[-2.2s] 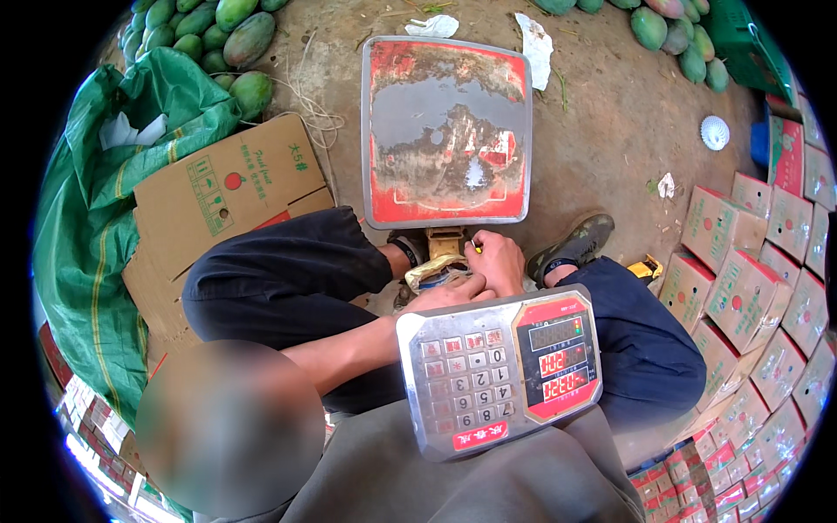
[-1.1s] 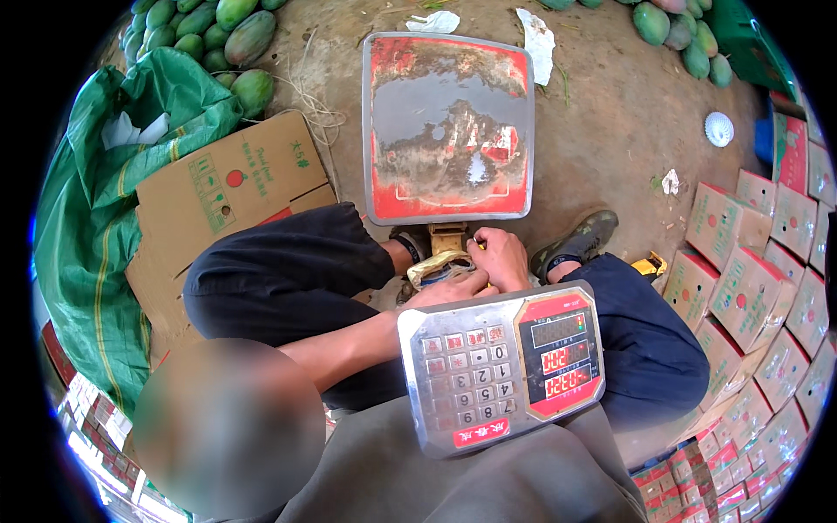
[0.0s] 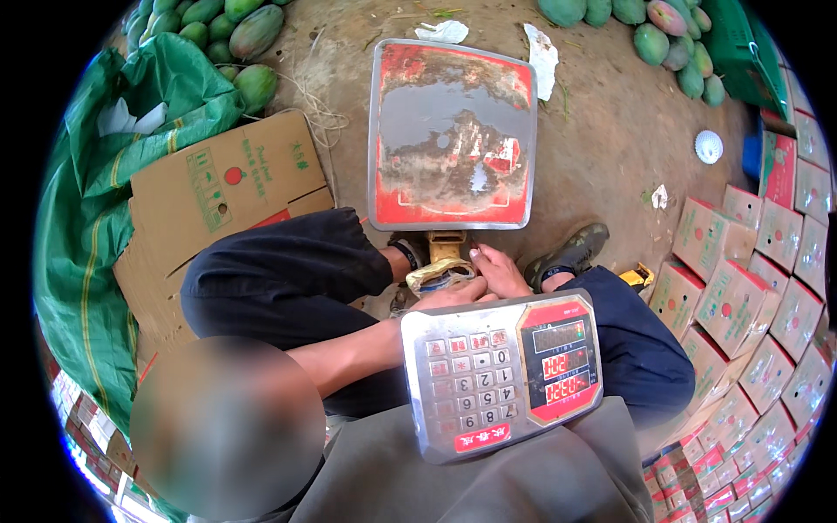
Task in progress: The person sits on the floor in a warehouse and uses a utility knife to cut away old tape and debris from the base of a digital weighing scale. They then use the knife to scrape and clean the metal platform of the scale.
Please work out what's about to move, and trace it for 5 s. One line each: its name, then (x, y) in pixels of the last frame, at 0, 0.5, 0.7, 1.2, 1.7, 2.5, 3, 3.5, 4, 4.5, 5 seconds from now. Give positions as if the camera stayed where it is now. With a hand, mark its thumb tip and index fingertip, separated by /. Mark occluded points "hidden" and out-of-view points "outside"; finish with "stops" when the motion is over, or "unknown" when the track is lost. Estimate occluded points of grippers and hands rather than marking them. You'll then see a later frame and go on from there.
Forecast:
digital weighing scale: (446, 250) (446, 250) (446, 250) (446, 250) (446, 250) (446, 250) (432, 218) (421, 138) (411, 100) (415, 87) (411, 93)
black and yellow utility knife: (476, 250) (473, 265) (480, 267) (498, 292) (493, 292) (489, 272) (543, 310) (523, 299) (492, 249) (507, 227) (506, 225)
left hand: (488, 331)/(495, 309) (486, 334)/(487, 311) (485, 335)/(487, 312) (481, 335)/(487, 311) (483, 338)/(486, 313) (482, 331)/(486, 310) (426, 298)/(429, 270) (458, 190)/(448, 149) (503, 59)/(410, 10) (513, 14)/outside (503, 5)/outside
right hand: (473, 253)/(474, 248) (472, 247)/(477, 253) (475, 244)/(480, 253) (473, 244)/(478, 255) (467, 246)/(474, 252) (477, 265)/(468, 253) (516, 254)/(513, 258) (519, 271)/(511, 266) (505, 213)/(491, 209) (530, 183)/(504, 188) (529, 173)/(504, 184)

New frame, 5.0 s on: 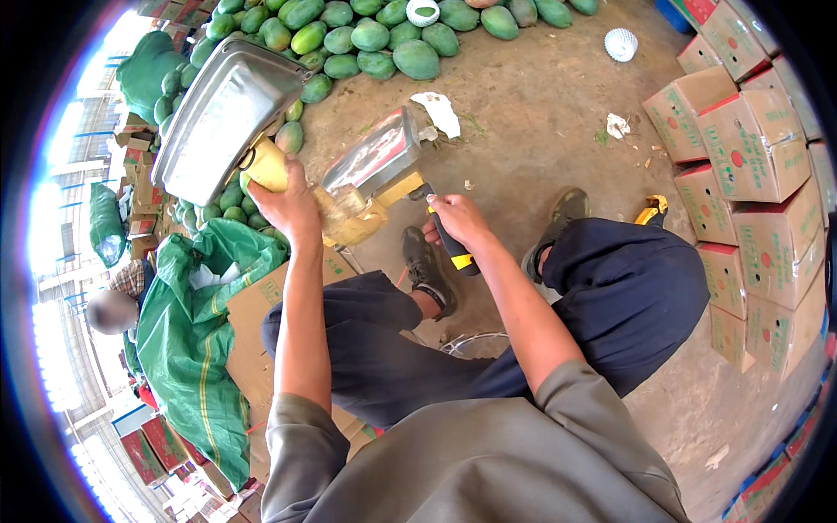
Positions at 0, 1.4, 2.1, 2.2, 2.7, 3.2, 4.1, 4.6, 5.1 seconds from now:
digital weighing scale: (324, 200) (291, 200) (310, 158) (311, 158) (310, 129) (279, 155) (271, 165) stops
black and yellow utility knife: (450, 239) (415, 220) (408, 235) (410, 238) (426, 212) (354, 171) (363, 146) (366, 219) (369, 222)
left hand: (291, 153)/(267, 164) (267, 155)/(248, 160) (277, 104)/(260, 119) (279, 104)/(268, 116) (262, 91)/(264, 101) (221, 104)/(238, 110) (214, 110)/(231, 119) stops
right hand: (435, 195)/(432, 213) (416, 220)/(421, 229) (397, 213)/(396, 227) (399, 209)/(397, 223) (415, 172)/(407, 188) (360, 172)/(355, 190) (370, 148)/(367, 161) (357, 180)/(347, 200) (355, 177)/(341, 192)

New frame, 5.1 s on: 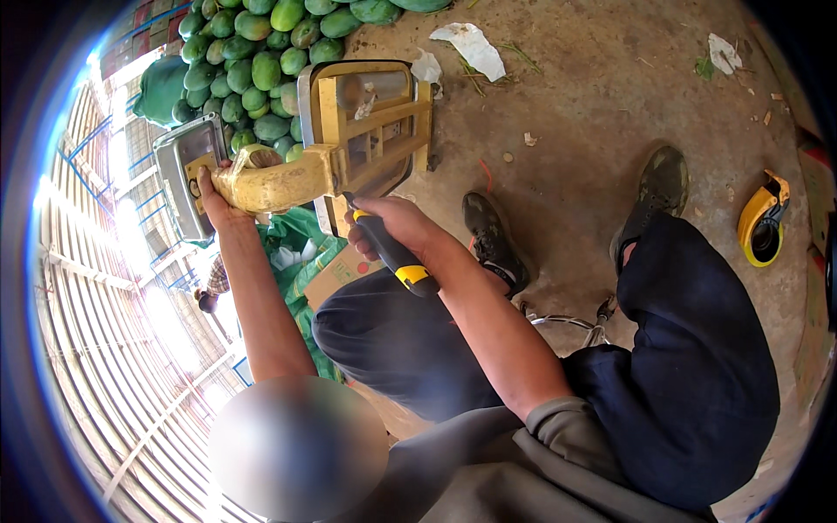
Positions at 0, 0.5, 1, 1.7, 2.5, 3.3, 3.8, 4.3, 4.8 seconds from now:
digital weighing scale: (282, 183) (283, 185) (284, 186) (287, 189) (296, 177) stops
black and yellow utility knife: (388, 246) (387, 248) (398, 253) (399, 254) (409, 257) (432, 236) (396, 268) (427, 241) (436, 234)
right hand: (359, 198)/(348, 219) (356, 196)/(346, 218) (365, 198)/(355, 219) (367, 200)/(356, 223) (379, 198)/(366, 217) (385, 191)/(375, 210) (382, 201)/(369, 221) (378, 195)/(375, 214) (381, 192)/(381, 209)

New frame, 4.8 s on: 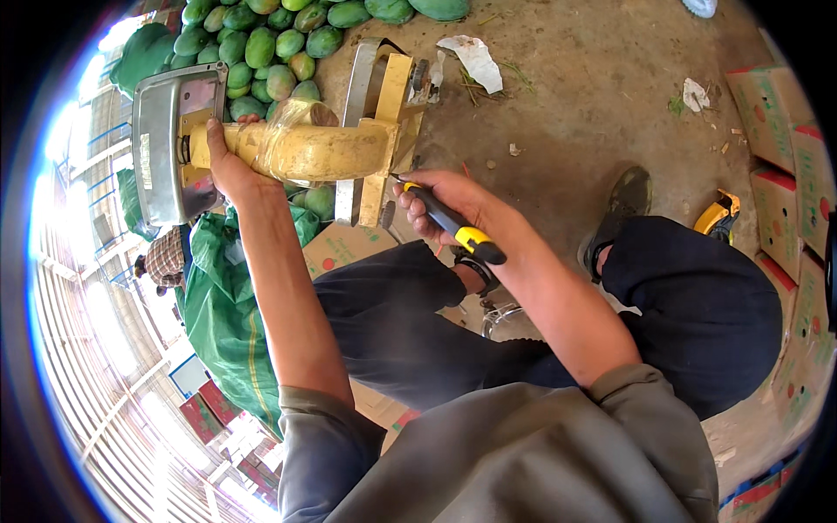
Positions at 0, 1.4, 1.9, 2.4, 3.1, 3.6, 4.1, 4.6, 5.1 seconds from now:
digital weighing scale: (301, 150) (296, 136) (293, 129) (289, 128) (292, 137) stops
black and yellow utility knife: (449, 220) (401, 183) (412, 195) (407, 183) (396, 191) (390, 205) (405, 199) (412, 196) (424, 179)
right hand: (398, 174)/(397, 191) (396, 189)/(396, 171) (413, 202)/(412, 186) (397, 182)/(398, 172) (376, 160)/(373, 167) (369, 167)/(371, 168) (383, 168)/(379, 162) (393, 137)/(374, 156) (392, 127)/(378, 144)

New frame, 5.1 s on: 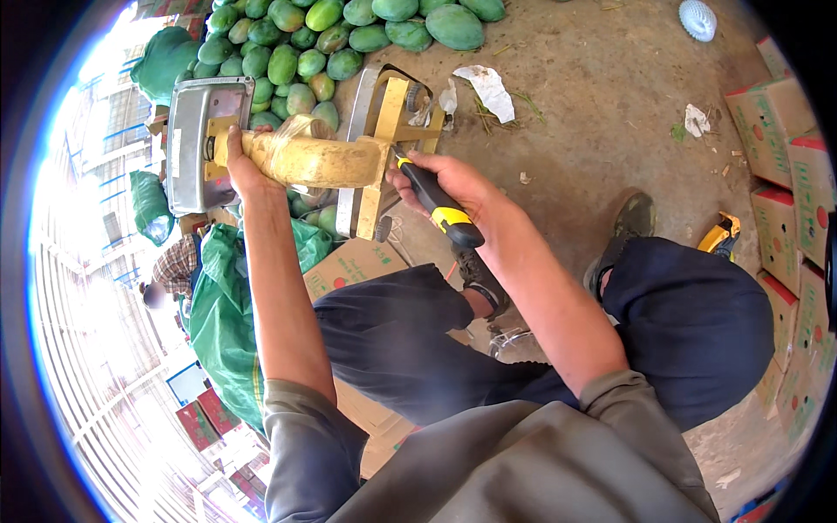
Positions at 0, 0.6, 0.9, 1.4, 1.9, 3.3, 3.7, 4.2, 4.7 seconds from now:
black and yellow utility knife: (437, 201) (418, 211) (412, 221) (398, 225) (443, 193) (430, 175) (459, 171) (502, 186) (417, 155)
right hand: (408, 150)/(394, 165) (417, 153)/(397, 168) (420, 162)/(399, 172) (416, 167)/(396, 175) (418, 147)/(404, 163) (420, 175)/(420, 178) (421, 164)/(424, 151) (430, 159)/(433, 154) (426, 164)/(429, 159)

